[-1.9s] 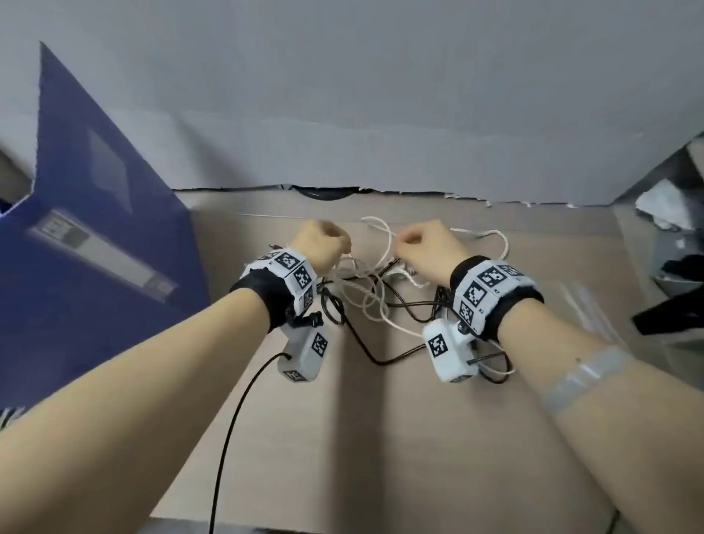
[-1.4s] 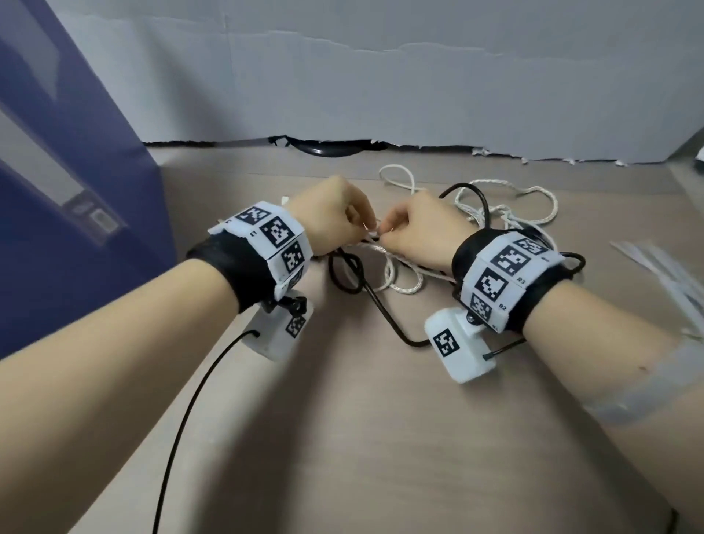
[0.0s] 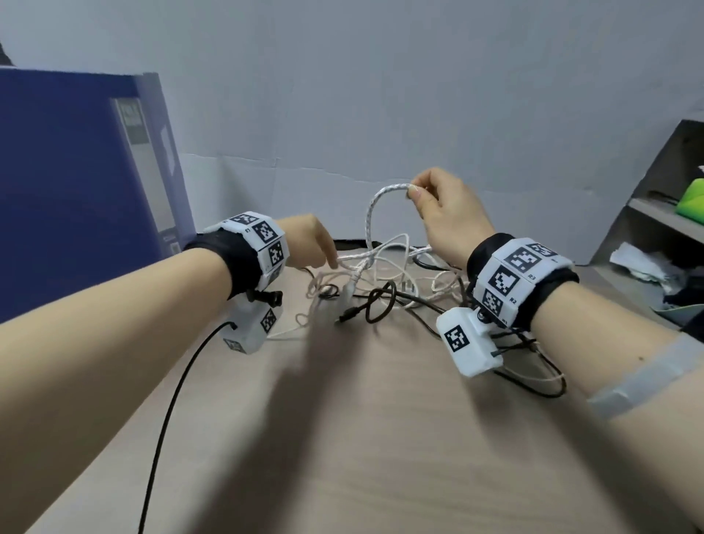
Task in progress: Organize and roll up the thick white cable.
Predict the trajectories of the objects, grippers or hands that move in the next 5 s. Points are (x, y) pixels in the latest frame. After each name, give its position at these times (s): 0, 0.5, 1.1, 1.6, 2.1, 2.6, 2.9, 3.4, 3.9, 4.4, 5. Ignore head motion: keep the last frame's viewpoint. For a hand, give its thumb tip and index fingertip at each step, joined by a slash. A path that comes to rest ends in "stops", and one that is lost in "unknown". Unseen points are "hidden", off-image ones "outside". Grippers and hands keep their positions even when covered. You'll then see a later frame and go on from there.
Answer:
thick white braided power cable: (385, 190) (394, 174) (416, 187) (418, 203) (444, 192) (410, 163) (411, 149) (444, 209) (464, 217) (460, 207) (421, 190)
black USB cable: (398, 297) (398, 297) (398, 297) (398, 297) (437, 299) (440, 293) (436, 305) (440, 359) (443, 371) (442, 371) (468, 368)
thin white cable: (385, 270) (385, 270) (385, 270) (385, 270) (409, 296) (403, 271) (397, 275) (406, 269) (461, 309) (458, 305) (422, 254)
left hand: (318, 258)/(339, 265) (396, 254)/(381, 240) (375, 192)/(380, 191) (413, 224)/(397, 221) (418, 240)/(409, 200) (375, 111)/(360, 100) (379, 106)/(366, 98) (424, 219)/(422, 199) (454, 239)/(448, 230) (450, 212)/(452, 230) (403, 165)/(406, 165)
right hand: (411, 186)/(408, 196) (419, 171)/(413, 180) (411, 263)/(423, 257) (426, 279)/(423, 268) (421, 234)/(436, 251) (468, 261)/(466, 261) (435, 268)/(452, 228) (471, 204)/(466, 222) (493, 200)/(481, 212) (453, 253)/(477, 254) (501, 248)/(484, 249)

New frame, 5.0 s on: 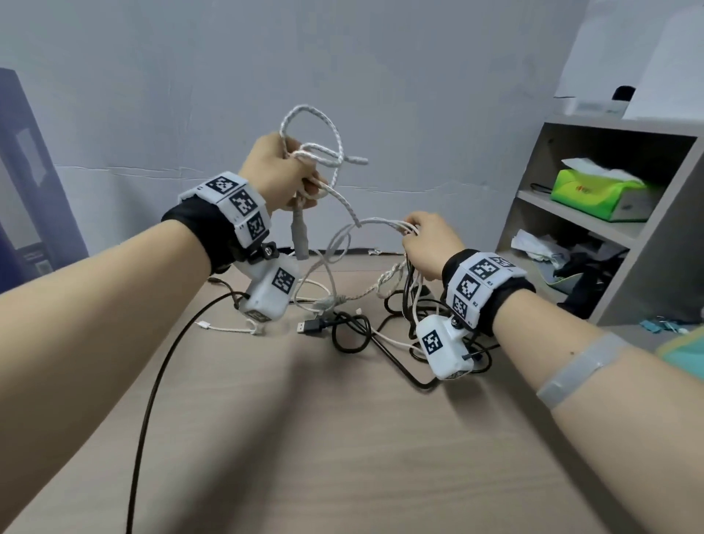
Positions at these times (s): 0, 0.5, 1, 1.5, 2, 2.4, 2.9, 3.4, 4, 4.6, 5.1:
thick white braided power cable: (328, 185) (314, 169) (296, 134) (339, 195) (346, 189) (328, 168) (315, 252) (333, 222) (312, 233) (320, 231) (298, 250)
black USB cable: (391, 355) (385, 359) (357, 352) stops
thin white cable: (336, 248) (331, 264) (317, 289) stops
left hand: (307, 161)/(309, 160) (297, 141)/(298, 135) (263, 106)/(264, 102) (329, 196)/(328, 203) (354, 219)/(349, 204) (329, 169)/(331, 180) (299, 243)/(291, 272) (326, 222)/(323, 196) (338, 235)/(316, 216) (318, 233)/(309, 218) (301, 227)/(295, 219)
right hand: (411, 237)/(396, 239) (393, 249)/(384, 249) (345, 265)/(341, 223) (368, 191)/(362, 207) (393, 163)/(384, 176) (348, 203)/(343, 217) (379, 261)/(377, 274) (380, 228)/(370, 238) (349, 263)/(349, 265) (353, 231)/(348, 229) (348, 231)/(347, 226)

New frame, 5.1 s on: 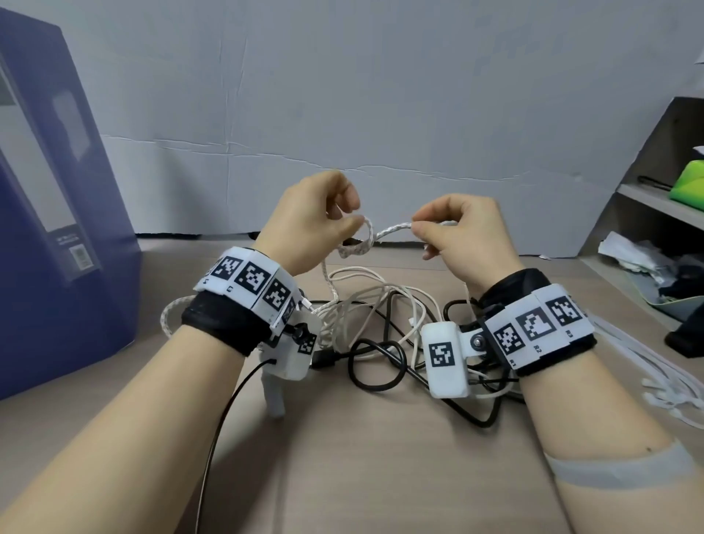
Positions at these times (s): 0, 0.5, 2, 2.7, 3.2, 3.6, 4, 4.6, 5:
thick white braided power cable: (354, 247) (362, 240) (392, 244) (390, 236) (393, 228) (371, 220) (367, 230) (373, 266) (350, 302)
left hand: (360, 220)/(355, 211) (362, 232)/(367, 233) (394, 229)/(398, 225) (389, 237)/(389, 238) (389, 208)/(398, 196) (375, 166)/(397, 185) (394, 168)/(413, 175) (330, 252)/(321, 260) (284, 326)/(247, 278)
right hand: (415, 226)/(415, 221) (404, 228)/(405, 225) (414, 245)/(414, 252) (407, 239)/(411, 232) (420, 235)/(413, 229) (416, 211)/(408, 201) (341, 241)/(370, 209) (412, 257)/(414, 250) (413, 320)/(412, 316)

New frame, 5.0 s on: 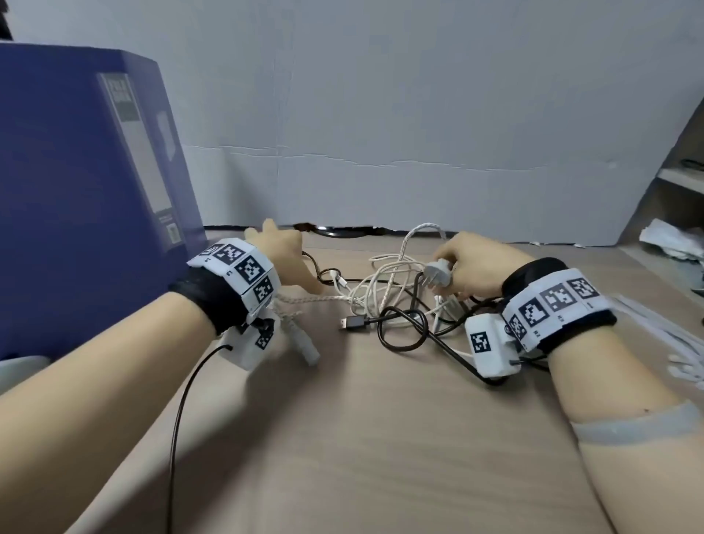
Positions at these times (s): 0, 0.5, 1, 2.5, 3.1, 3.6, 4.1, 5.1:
thick white braided power cable: (380, 275) (339, 291) (394, 196) (411, 188) (405, 200) (400, 212) (403, 209) (394, 217)
left hand: (324, 294)/(293, 256) (311, 282)/(315, 262) (398, 193)/(413, 157) (413, 184)/(413, 202) (399, 195)/(389, 207) (396, 191)/(390, 205) (389, 187)/(390, 205) (380, 202)/(386, 216)
right hand: (435, 291)/(434, 287) (444, 282)/(422, 276) (398, 208)/(409, 185) (426, 188)/(429, 169) (423, 207)/(419, 194) (415, 232)/(409, 258) (426, 219)/(429, 226) (441, 194)/(431, 195)

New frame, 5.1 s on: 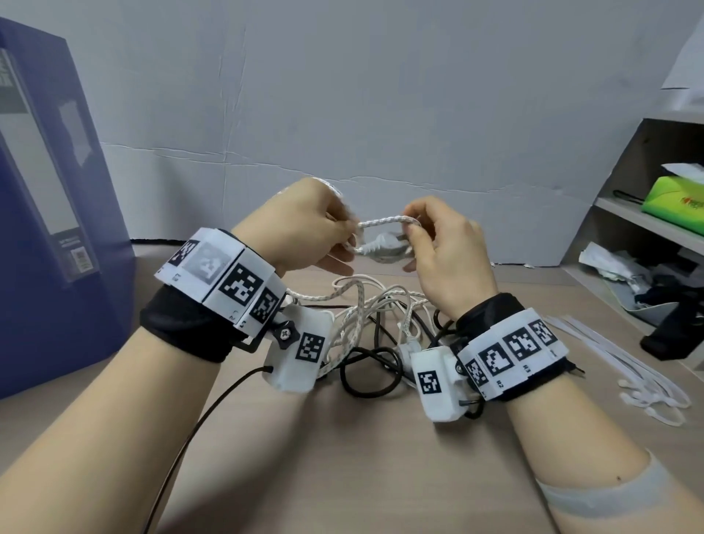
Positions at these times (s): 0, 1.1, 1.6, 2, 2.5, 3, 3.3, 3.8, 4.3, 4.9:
thick white braided power cable: (361, 244) (379, 248) (425, 292) (404, 312) (391, 315) (424, 316) (433, 348) (380, 226) (374, 245) (375, 257)
left hand: (346, 227)/(353, 244) (370, 213)/(373, 218) (431, 305)/(379, 295) (395, 231)/(396, 256) (296, 193)/(306, 198) (408, 199)/(388, 227) (386, 206)/(377, 236) (266, 153)/(276, 172) (330, 175)/(327, 196) (393, 213)/(396, 248)
right hand: (412, 221)/(401, 221) (454, 192)/(448, 181) (447, 181)/(444, 174) (432, 181)/(427, 175) (380, 263)/(365, 262) (391, 230)/(378, 251) (370, 245)/(364, 269) (384, 240)/(379, 259) (392, 237)/(393, 252) (370, 266)/(368, 269)

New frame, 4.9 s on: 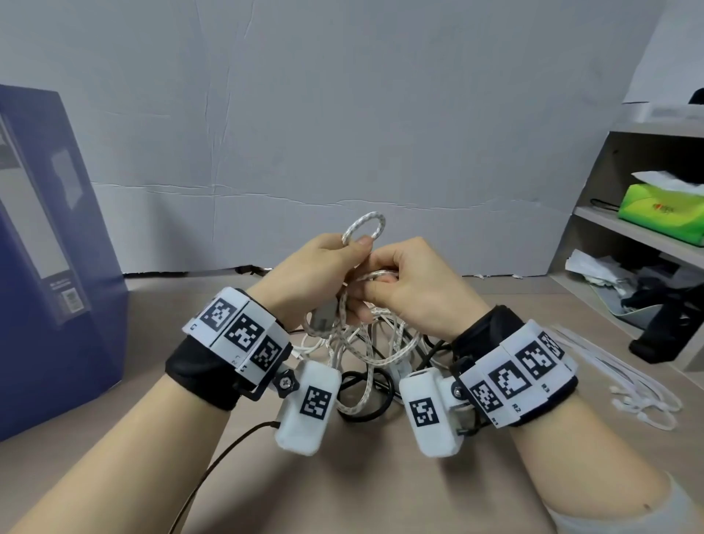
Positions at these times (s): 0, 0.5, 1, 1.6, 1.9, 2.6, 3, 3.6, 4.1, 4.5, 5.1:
thick white braided power cable: (357, 281) (369, 229) (349, 218) (333, 212) (320, 229) (292, 246) (343, 239) (282, 224) (280, 211) (344, 212) (357, 231)
left hand: (372, 238)/(377, 271) (306, 197)/(301, 221) (361, 198)/(353, 234) (357, 204)/(344, 236) (323, 190)/(336, 216) (296, 177)/(294, 201) (363, 217)/(359, 236) (271, 163)/(271, 198) (268, 169)/(272, 200) (374, 198)/(349, 241) (396, 257)/(384, 250)
right hand: (353, 290)/(352, 293) (363, 260)/(357, 272) (369, 231)/(356, 261) (354, 253)/(356, 278) (364, 273)/(359, 273) (370, 249)/(365, 257) (364, 250)/(350, 258) (350, 267)/(349, 276) (339, 257)/(338, 262) (367, 220)/(367, 257) (376, 217)/(381, 267)

